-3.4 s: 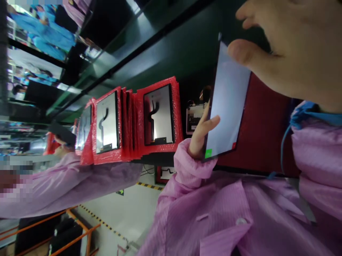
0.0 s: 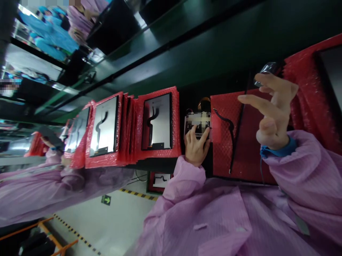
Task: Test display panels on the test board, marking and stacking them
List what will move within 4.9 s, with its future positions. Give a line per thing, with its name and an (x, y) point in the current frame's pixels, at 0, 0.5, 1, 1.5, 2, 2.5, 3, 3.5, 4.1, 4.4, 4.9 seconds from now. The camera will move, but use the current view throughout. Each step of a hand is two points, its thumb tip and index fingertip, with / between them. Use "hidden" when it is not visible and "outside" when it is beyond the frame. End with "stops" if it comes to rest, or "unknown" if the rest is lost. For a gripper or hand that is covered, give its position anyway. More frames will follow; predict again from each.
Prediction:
black-framed display panel with flex cable: (239, 124) (263, 125) (253, 130) (245, 134) (245, 130) (245, 130) (245, 130) (245, 130) (247, 128) (230, 121) (155, 120)
red bubble-wrap sleeve: (243, 137) (243, 137) (243, 137) (243, 137) (243, 137) (243, 137) (243, 137) (243, 137) (244, 131) (227, 123) (155, 123)
left hand: (209, 139)/(208, 128) (218, 150)/(220, 134) (213, 145)/(215, 129) (210, 121)/(216, 113) (214, 111)/(214, 118) (213, 113)/(212, 120) (214, 113)/(212, 120) (210, 127)/(198, 108) (227, 149)/(214, 131) (204, 137)/(200, 137) (142, 129)/(140, 137)
right hand: (267, 122)/(235, 98) (269, 125)/(270, 99) (274, 134)/(276, 123) (230, 116)/(235, 118) (217, 121)/(221, 124) (217, 120)/(220, 125) (215, 119)/(220, 124) (245, 95)/(240, 92) (271, 75)/(257, 80) (281, 69)/(271, 61) (250, 89)/(246, 81)

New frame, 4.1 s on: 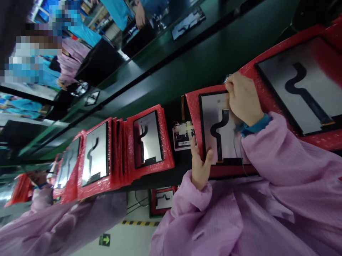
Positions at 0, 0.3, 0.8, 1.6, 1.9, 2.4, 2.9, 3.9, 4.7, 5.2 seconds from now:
black-framed display panel with flex cable: (222, 129) (206, 125) (144, 137) stops
red bubble-wrap sleeve: (221, 132) (205, 128) (145, 140) stops
black-framed display panel with flex cable: (303, 86) (303, 86) (303, 86) (303, 86) (303, 86) (304, 107) (234, 129) (221, 127) stops
red bubble-wrap sleeve: (301, 90) (301, 90) (301, 90) (301, 90) (301, 90) (303, 110) (232, 132) (220, 129) stops
orange test ribbon cable: (183, 107) (183, 107) (183, 107) (183, 107) (183, 107) (183, 107) (183, 107) (183, 107) (178, 105) (172, 112)
left hand: (211, 150)/(198, 136) (188, 143)/(186, 145) (133, 148)/(132, 156) (197, 153)/(202, 149) (266, 148)/(267, 138) (298, 133)/(290, 134) (219, 151)/(217, 148) (199, 152)/(200, 144) (181, 109)/(181, 111) (175, 106)/(181, 109)
right hand: (228, 85)/(220, 89) (231, 80)/(224, 75) (217, 97)/(213, 91) (280, 141)/(290, 130) (302, 142)/(300, 141) (288, 158)/(288, 158) (270, 155)/(271, 143) (243, 145)/(245, 131) (212, 137)/(208, 113) (210, 134)/(203, 119)

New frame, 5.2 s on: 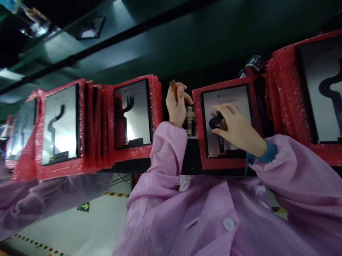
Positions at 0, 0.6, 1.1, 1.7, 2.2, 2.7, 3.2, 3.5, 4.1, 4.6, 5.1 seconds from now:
orange test ribbon cable: (174, 90) (189, 93) (202, 101) (207, 113) (208, 114) (208, 114) (208, 113) (208, 113) (207, 112) (199, 111) (188, 106)
left hand: (181, 82)/(185, 89) (188, 89)/(193, 97) (203, 103)/(206, 105) (204, 113)/(206, 118) (204, 114)/(205, 119) (204, 115)/(206, 119) (205, 114)/(204, 119) (208, 113)/(205, 119) (210, 114)/(205, 117) (204, 109)/(202, 106) (188, 133)/(194, 123)
right hand: (214, 127)/(211, 108) (223, 102)/(213, 119) (213, 117)/(214, 124) (211, 118)/(212, 121) (210, 118)/(211, 122) (210, 118)/(211, 122) (209, 118)/(211, 121) (210, 118)/(212, 122) (210, 118)/(212, 122) (211, 117)/(210, 120) (212, 115)/(210, 105)

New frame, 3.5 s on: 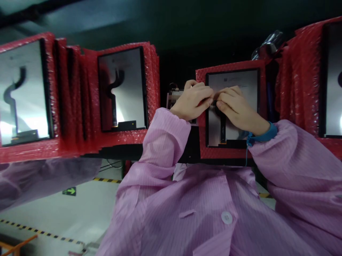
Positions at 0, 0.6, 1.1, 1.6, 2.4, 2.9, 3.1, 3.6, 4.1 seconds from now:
black-framed display panel with flex cable: (232, 108) (232, 108) (232, 108) (232, 108) (233, 110) (240, 109) (215, 125) (189, 110) (195, 99)
orange test ribbon cable: (213, 98) (213, 97) (205, 94) (196, 83) (196, 83) (196, 83) (196, 83) hidden hidden
left hand: (213, 98)/(208, 105) (216, 100)/(209, 103) (211, 92)/(208, 89) (187, 120)/(194, 109) (206, 135)/(212, 124) (204, 132)/(208, 125) (184, 108)/(197, 108) (169, 101)/(173, 76) (193, 109)/(194, 85)
right hand: (216, 103)/(217, 108) (216, 103)/(216, 108) (218, 101)/(214, 106) (220, 98)/(216, 88) (254, 130)/(256, 119) (273, 137)/(276, 117) (219, 175)/(226, 135) (194, 157)/(189, 131) (211, 132)/(212, 106)

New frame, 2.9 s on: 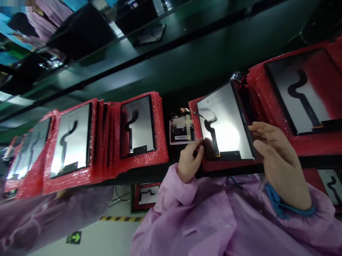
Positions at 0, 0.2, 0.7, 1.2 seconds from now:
black-framed display panel with flex cable: (226, 123) (199, 138) (184, 130) (188, 122)
left hand: (201, 146)/(204, 140) (181, 130)/(192, 128) (169, 127)/(171, 110) (187, 129)/(185, 113)
right hand: (249, 140)/(248, 125) (204, 169)/(201, 141) (191, 165)/(185, 145) (202, 144)/(201, 125)

